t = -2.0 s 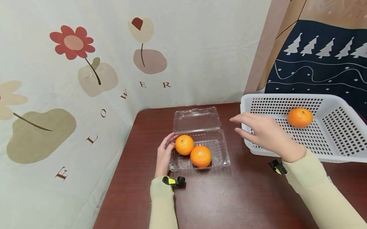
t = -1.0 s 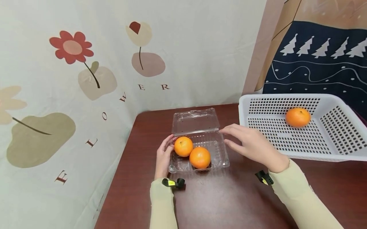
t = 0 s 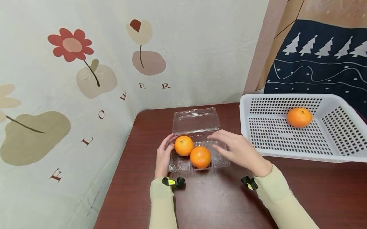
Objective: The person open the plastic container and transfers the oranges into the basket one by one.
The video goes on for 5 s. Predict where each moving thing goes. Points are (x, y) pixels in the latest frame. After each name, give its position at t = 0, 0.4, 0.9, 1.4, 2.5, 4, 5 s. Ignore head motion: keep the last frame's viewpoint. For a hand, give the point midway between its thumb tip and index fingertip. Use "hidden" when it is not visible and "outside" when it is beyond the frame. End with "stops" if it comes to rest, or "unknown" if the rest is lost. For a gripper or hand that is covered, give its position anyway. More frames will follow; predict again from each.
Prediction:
right hand: (206, 143) (205, 145) (202, 148) (196, 155) (194, 160) (193, 155) (194, 155)

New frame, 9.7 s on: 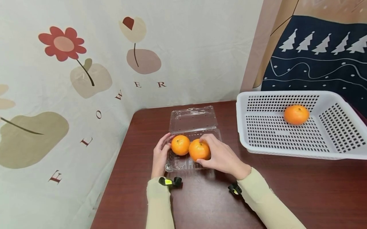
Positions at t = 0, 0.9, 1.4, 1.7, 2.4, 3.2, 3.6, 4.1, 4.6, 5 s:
orange: (200, 151) (204, 146) (208, 142) (210, 140) (216, 136) (223, 131) (227, 130) (232, 127) (239, 126) (245, 125)
right hand: (194, 152) (199, 148) (204, 146) (207, 144) (213, 140) (221, 136) (225, 134) (230, 131) (237, 130) (244, 129)

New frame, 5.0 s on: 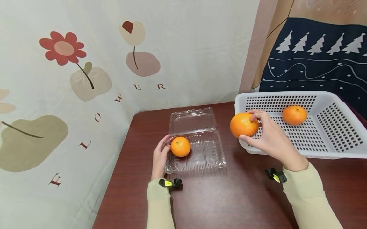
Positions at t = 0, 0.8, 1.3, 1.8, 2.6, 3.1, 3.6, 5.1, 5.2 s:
orange: (244, 126) (260, 124) (267, 124) (273, 121) (282, 118) (286, 114) (290, 108) (299, 122) (299, 123)
right hand: (243, 130) (257, 127) (262, 126) (270, 124) (275, 121) (276, 115) (282, 106) (289, 119) (288, 120)

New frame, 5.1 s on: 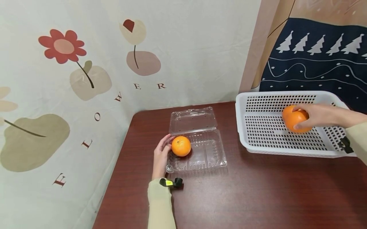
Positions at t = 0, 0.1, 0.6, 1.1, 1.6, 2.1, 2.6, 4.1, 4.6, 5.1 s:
orange: (299, 121) (299, 122) (299, 128) (298, 128) (299, 131) stops
right hand: (289, 119) (288, 120) (286, 124) (286, 126) (286, 129) (285, 130) (285, 132) (289, 131) (285, 127) (279, 120)

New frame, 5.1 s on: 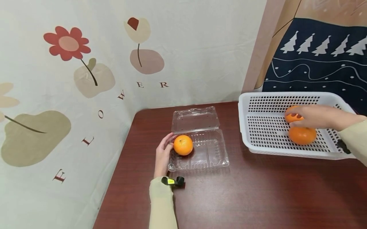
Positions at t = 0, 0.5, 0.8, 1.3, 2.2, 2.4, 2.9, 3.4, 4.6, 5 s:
right hand: (282, 121) (279, 121) (274, 123) (267, 127) (246, 129) (245, 129) (238, 131) (231, 134) (218, 139) (211, 142)

